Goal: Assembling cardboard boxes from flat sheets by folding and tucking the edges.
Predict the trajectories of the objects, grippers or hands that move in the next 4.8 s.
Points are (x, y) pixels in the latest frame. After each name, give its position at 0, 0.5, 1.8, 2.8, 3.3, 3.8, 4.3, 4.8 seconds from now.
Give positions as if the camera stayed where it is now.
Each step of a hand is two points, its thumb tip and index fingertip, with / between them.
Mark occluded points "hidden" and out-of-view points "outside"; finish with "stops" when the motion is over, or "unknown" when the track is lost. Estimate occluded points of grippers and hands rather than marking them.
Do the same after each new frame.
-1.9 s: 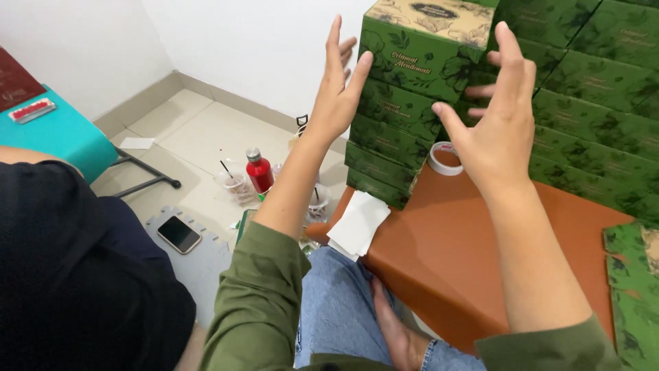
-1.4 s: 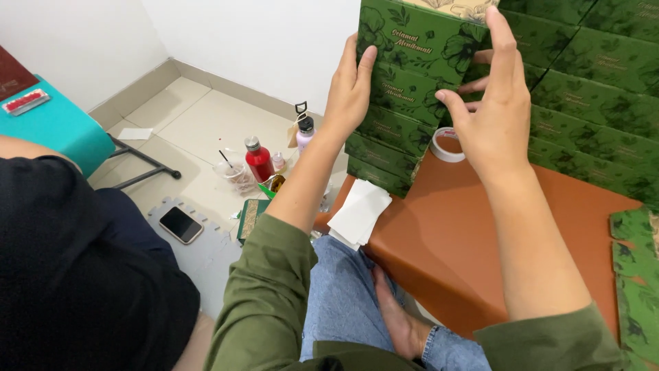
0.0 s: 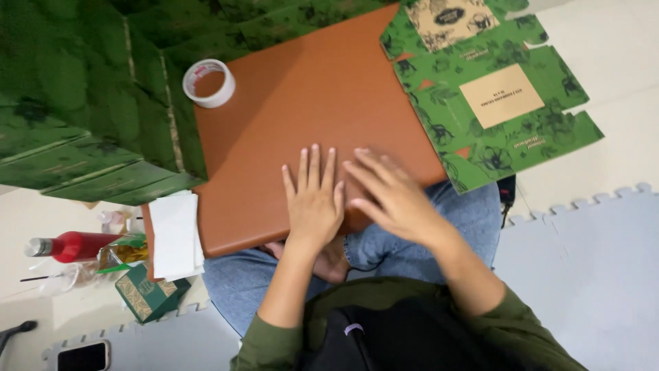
green and brown foldable cardboard box sheet: (486, 82) (486, 82) (486, 89) (418, 64) (331, 137) (326, 142) (319, 126) (320, 127)
left hand: (341, 185)/(333, 151) (442, 167)/(425, 121) (451, 172)/(423, 120) (418, 217)/(379, 147) (287, 205)/(285, 183) (295, 255)/(300, 236) (272, 198)/(251, 182) (271, 197)/(270, 184)
right hand: (353, 202)/(346, 165) (455, 205)/(469, 156) (481, 167)/(474, 151) (541, 85)/(532, 89) (393, 206)/(406, 175) (378, 247)/(399, 194) (356, 164)/(365, 134) (280, 219)/(280, 175)

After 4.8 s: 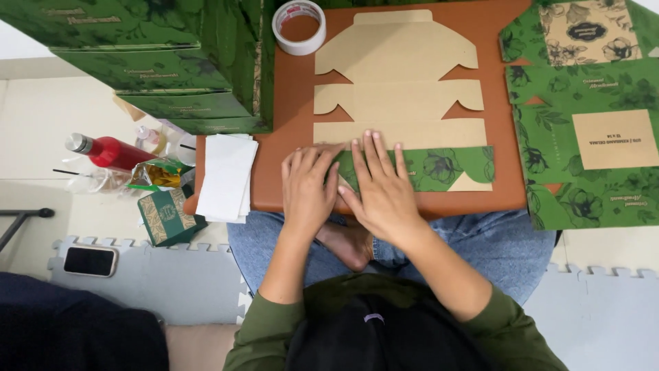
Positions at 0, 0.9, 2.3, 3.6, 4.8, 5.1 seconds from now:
green and brown foldable cardboard box sheet: (399, 108) (388, 156) (395, 133) (382, 164) (399, 91) (401, 97)
left hand: (341, 164)/(344, 150) (339, 174)/(319, 135) (418, 156)/(405, 116) (361, 204)/(369, 205) (420, 179)/(426, 153) (390, 166)/(393, 139)
right hand: (339, 188)/(354, 144) (485, 226)/(501, 201) (429, 146)/(445, 108) (452, 152)/(431, 122) (470, 79)/(498, 33) (454, 162)/(447, 130)

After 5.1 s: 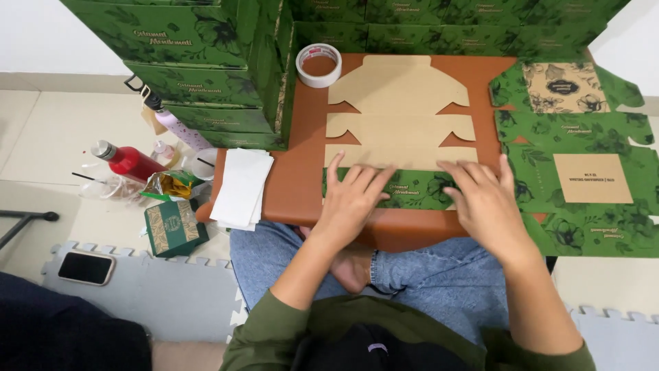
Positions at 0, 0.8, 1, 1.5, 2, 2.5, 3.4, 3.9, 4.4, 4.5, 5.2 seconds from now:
green and brown foldable cardboard box sheet: (402, 134) (410, 140) (410, 142) (411, 144) (400, 143) (397, 141) (391, 140) (390, 140) (394, 146) stops
left hand: (390, 193)/(393, 169) (400, 223)/(403, 203) (409, 234)/(408, 201) (427, 212)/(412, 178) (428, 216)/(421, 175) (430, 214)/(421, 174) (429, 210)/(417, 170) (427, 209)/(417, 168) (416, 226)/(411, 183) (389, 248)/(387, 195) (388, 224)/(368, 201)
right hand: (447, 194)/(440, 165) (469, 225)/(514, 206) (469, 229)/(516, 218) (440, 221)/(454, 202) (447, 202)/(437, 179) (433, 161)/(442, 129) (440, 116)/(430, 81) (413, 95)/(431, 74) (425, 227)/(438, 191) (425, 232)/(438, 195) (427, 231)/(433, 196)

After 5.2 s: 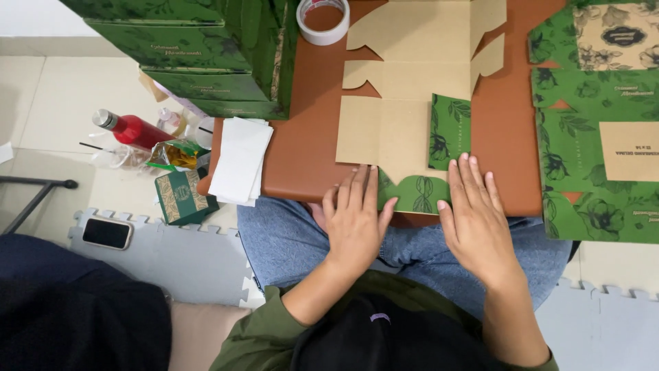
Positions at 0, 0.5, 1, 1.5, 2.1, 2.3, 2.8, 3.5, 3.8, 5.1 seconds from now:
green and brown foldable cardboard box sheet: (414, 105) (424, 105) (424, 101) (426, 102) (434, 97) (430, 94) (486, 115) (474, 111) (462, 111) (477, 112)
left hand: (398, 196)/(376, 170) (396, 193)/(390, 159) (411, 119)/(384, 83) (412, 91)/(401, 73) (422, 43)/(409, 23) (409, 37)/(409, 11) (382, 101)/(369, 79) (474, 153)/(472, 153) (472, 152)/(470, 151) (429, 170)/(433, 159)
right hand: (442, 203)/(452, 164) (425, 195)/(428, 154) (410, 193)/(414, 160) (410, 195)/(415, 159) (414, 190)/(423, 151) (421, 202)/(425, 154) (637, 149)/(627, 106) (568, 205)/(572, 193) (566, 204)/(569, 194) (571, 208)/(570, 190)

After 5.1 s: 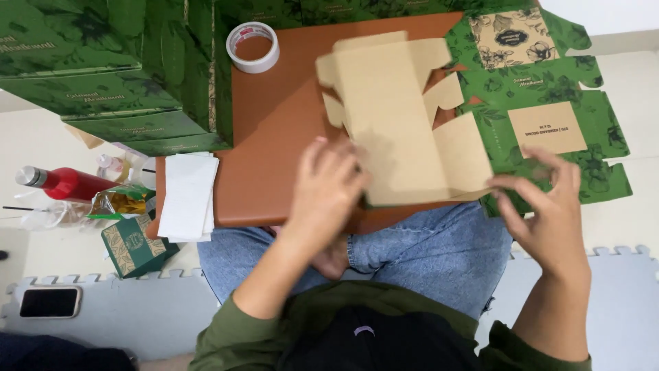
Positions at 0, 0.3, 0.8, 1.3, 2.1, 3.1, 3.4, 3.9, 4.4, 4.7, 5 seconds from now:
green and brown foldable cardboard box sheet: (399, 124) (356, 131) (335, 134) (330, 136) (339, 135) (339, 131) (334, 123) (340, 114) (343, 116) (336, 117) (343, 115)
left hand: (365, 184)/(367, 174) (358, 241)/(340, 223) (312, 226)/(312, 222) (302, 217)/(298, 217) (321, 196)/(321, 197) (326, 193)/(321, 197) (328, 199)/(324, 198) (350, 240)/(352, 207) (319, 174)/(327, 169) (333, 169)/(336, 169) (344, 168)/(347, 174)
right hand: (497, 198)/(493, 183) (397, 246)/(379, 228) (355, 193)/(359, 192) (342, 186)/(348, 185) (339, 184)/(343, 187) (348, 171)/(344, 179) (336, 179)/(337, 189) (415, 150)/(399, 125) (387, 183)/(371, 168) (378, 179)/(366, 169) (376, 189)/(364, 174)

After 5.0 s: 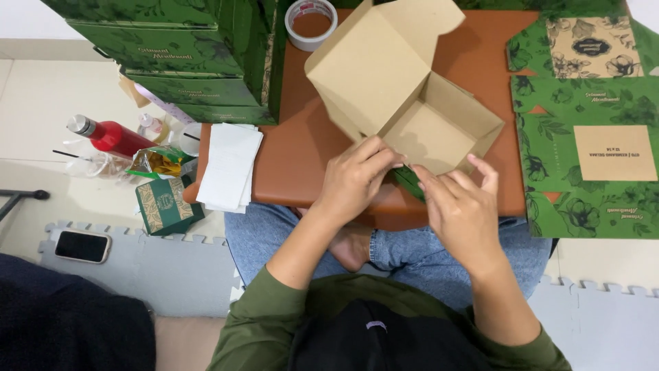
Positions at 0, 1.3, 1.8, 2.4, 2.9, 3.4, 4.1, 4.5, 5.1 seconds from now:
green and brown foldable cardboard box sheet: (407, 101) (420, 99) (420, 99) (420, 99) (420, 99) (420, 99) (420, 99) (420, 99) (444, 99)
white paper napkin: (229, 166) (229, 166) (231, 154) (231, 158) (233, 159) (323, 159) (415, 133) (413, 131) (427, 134)
left hand: (395, 157)/(397, 163) (221, 201)/(227, 196) (232, 191)/(228, 192) (227, 198)/(231, 194) (232, 198)/(233, 197) (285, 196)/(296, 195) (381, 115)/(390, 124) (378, 126)/(383, 128) (391, 76)/(377, 13)
right hand: (423, 183)/(414, 165) (322, 232)/(312, 222) (329, 235)/(320, 227) (330, 239)/(321, 231) (329, 245)/(320, 235) (350, 206)/(347, 175) (444, 115)/(436, 123) (425, 116)/(430, 120) (526, 86)/(553, 24)

